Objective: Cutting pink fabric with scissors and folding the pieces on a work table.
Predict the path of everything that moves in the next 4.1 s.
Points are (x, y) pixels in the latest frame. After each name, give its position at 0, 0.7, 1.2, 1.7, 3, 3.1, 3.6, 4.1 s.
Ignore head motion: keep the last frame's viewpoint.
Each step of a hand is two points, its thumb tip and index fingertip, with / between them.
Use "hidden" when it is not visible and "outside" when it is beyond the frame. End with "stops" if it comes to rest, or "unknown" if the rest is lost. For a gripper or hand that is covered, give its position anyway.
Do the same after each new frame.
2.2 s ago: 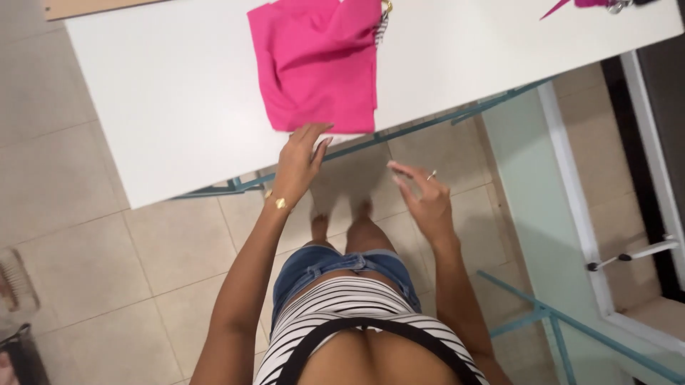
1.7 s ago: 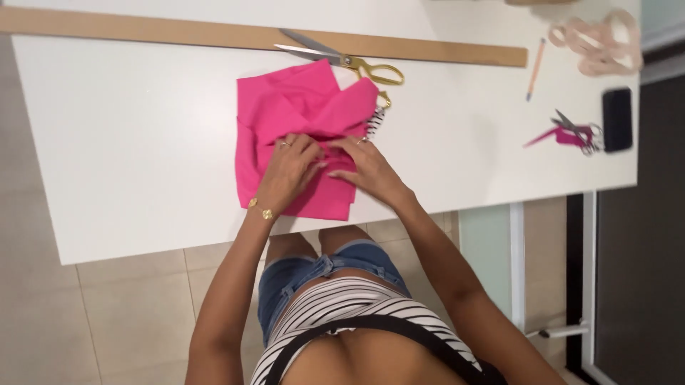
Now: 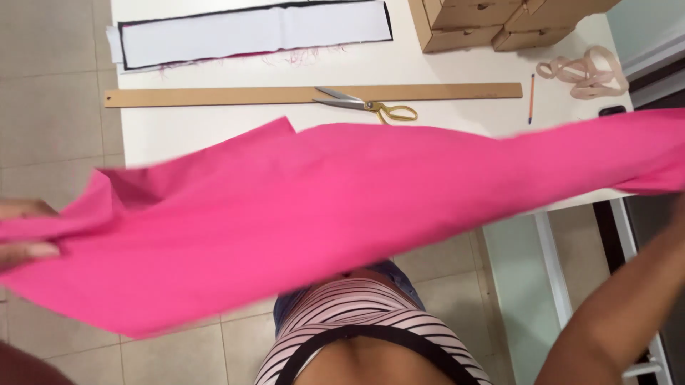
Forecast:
pink fabric: (321, 209) (315, 179) (312, 176) (317, 175) (345, 253) (330, 220) (310, 210) (307, 207)
gold-handled scissors: (369, 106) (369, 106) (369, 106) (365, 104) hidden hidden (573, 152) (624, 140)
long wooden ruler: (312, 95) (312, 95) (311, 77) stops
left hand: (58, 247)/(68, 235) (160, 155)/(152, 122) (251, 101)/(242, 82) (333, 127)/(319, 114) (248, 239)/(247, 243) (293, 162)/(297, 167) (230, 174)/(235, 171) (191, 172)/(180, 172)
right hand: (647, 127)/(659, 157) (479, 104)/(482, 89) (430, 87)/(434, 69) (352, 117)/(363, 99) (566, 199)/(564, 159) (569, 192)/(566, 157) (559, 164)/(556, 151) (606, 157)/(606, 139)

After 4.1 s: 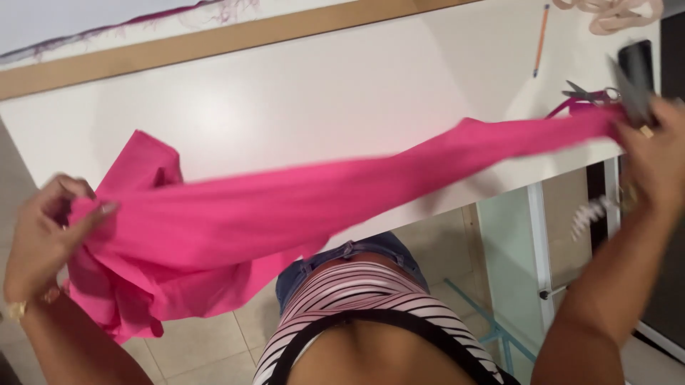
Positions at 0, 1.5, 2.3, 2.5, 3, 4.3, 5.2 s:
pink fabric: (268, 219) (321, 147) (318, 156) stops
gold-handled scissors: (644, 126) (541, 111) (558, 90) (558, 99) stops
silver fabric strip with white backing: (86, 15) (86, 15) (86, 15) outside outside (398, 189) (375, 198)
left hand: (111, 208)/(96, 212) (264, 178)/(241, 147) outside outside (377, 27)/(381, 28) (279, 235)/(281, 217) (234, 236)/(230, 247)
right hand: (616, 127)/(620, 105) (538, 96)/(558, 76) (551, 69)/(574, 54) (545, 64)/(561, 50) (411, 76)/outside (493, 156)/(494, 155) (487, 158)/(494, 151)

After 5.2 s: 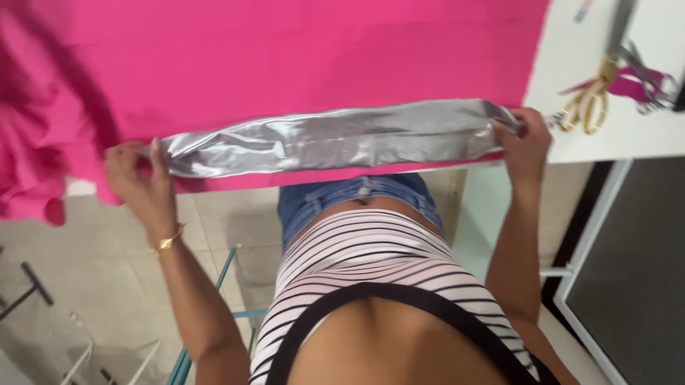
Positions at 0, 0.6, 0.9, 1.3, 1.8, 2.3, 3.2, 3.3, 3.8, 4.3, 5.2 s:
silver fabric strip with white backing: (337, 137) (333, 141) (338, 142) (339, 143) (323, 148) (329, 146) (339, 141) stops
left hand: (154, 139)/(150, 151) (142, 142)/(145, 142) (149, 133)/(140, 140) (168, 144)/(158, 156) (167, 147)/(148, 145) (169, 148)/(149, 151) (164, 153)/(148, 145) (162, 151)/(145, 144) (364, 159)/(373, 128) (147, 119)/(109, 79) (150, 119)/(118, 90)
right hand: (492, 122)/(504, 115) (501, 124)/(508, 117) (503, 120)/(510, 111) (503, 123)/(516, 115) (498, 126)/(513, 106) (514, 122)/(533, 102) (445, 110)/(475, 72) (445, 108)/(469, 72) (415, 109)/(433, 73) (429, 101)/(450, 66) (575, 132)/(606, 101)

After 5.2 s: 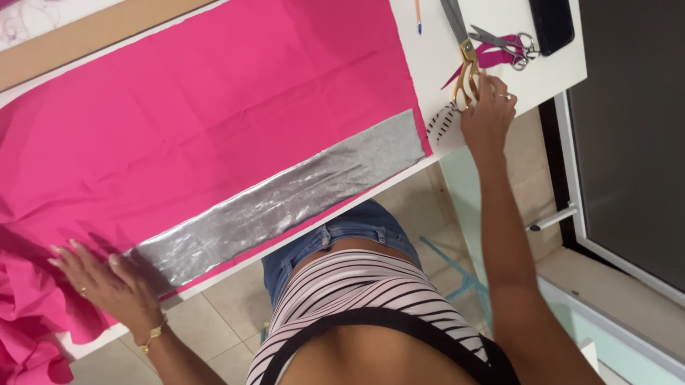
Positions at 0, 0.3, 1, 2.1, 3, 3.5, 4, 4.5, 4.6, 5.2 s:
pink fabric: (198, 134) (198, 134) (198, 134) (121, 203) (105, 221) (104, 219) (110, 214) (109, 207) stops
gold-handled scissors: (468, 53) (466, 57) hidden (168, 362) (139, 339) (133, 329) (127, 320) (111, 316) (107, 317) (101, 302)
left hand: (106, 258)/(69, 247) (110, 287)/(74, 280) (116, 319)/(115, 297) (100, 318)/(107, 314) (104, 321)/(108, 321) stops
right hand: (472, 109)/(480, 77) (456, 101)/(464, 71) (485, 111)/(479, 109) outside/(198, 383) (145, 366)/(157, 360) (139, 356)/(152, 350) (136, 342)/(150, 340) (119, 338)/(133, 337) (115, 337)/(130, 339) (109, 322)/(127, 327)

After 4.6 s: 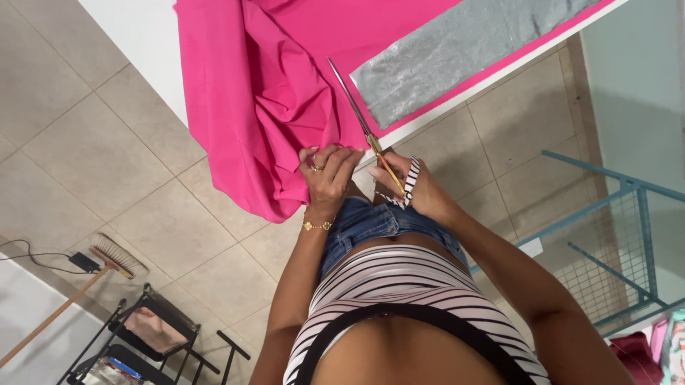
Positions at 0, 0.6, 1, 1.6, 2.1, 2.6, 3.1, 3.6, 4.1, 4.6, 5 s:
pink fabric: (310, 53) (312, 52) (312, 41) (319, 29) (325, 22) (327, 15) (330, 11) (332, 8) (346, 1) outside outside
gold-handled scissors: (371, 140) (363, 125) (355, 115) (343, 95) (333, 81) (324, 69) (315, 56) (307, 44) (353, 80) outside outside
left hand: (358, 154)/(361, 155) (355, 155)/(359, 157) (354, 155)/(359, 154) (352, 157)/(359, 157) (350, 158)/(358, 158) (349, 159)/(358, 157) (350, 159)/(359, 156) (350, 160)/(358, 157) (345, 159)/(349, 153) (458, 108)/(454, 80) (495, 65)/(476, 48)
right hand: (370, 169)/(376, 177) (361, 154)/(371, 164) (359, 144)/(371, 157) (341, 127)/(355, 143) (330, 115)/(345, 131) (321, 97)/(335, 115) (312, 85)/(332, 109) (301, 71)/(324, 98) (352, 102)/(363, 123) outside outside

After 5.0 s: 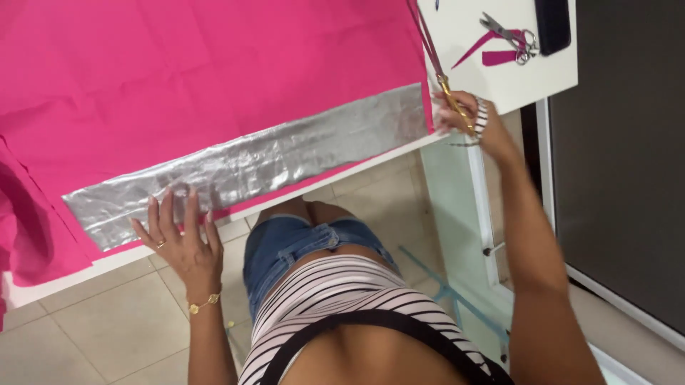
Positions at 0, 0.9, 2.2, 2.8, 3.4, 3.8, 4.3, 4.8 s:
gold-handled scissors: (443, 83) (489, 42) (448, 60) (438, 61) (431, 65) (424, 68) (417, 67) (405, 68)
left hand: (210, 211)/(195, 193) (412, 119)/(388, 102) (415, 118)/(399, 96) (415, 119)/(400, 97) (413, 121)/(400, 99) stops
right hand: (432, 115)/(433, 99) (517, 54)/(508, 57) (474, 75)/(469, 69) (461, 74)/(458, 70) (456, 81)/(455, 74) (447, 83)/(448, 76) (439, 83)/(437, 76) (429, 82)/(429, 74)

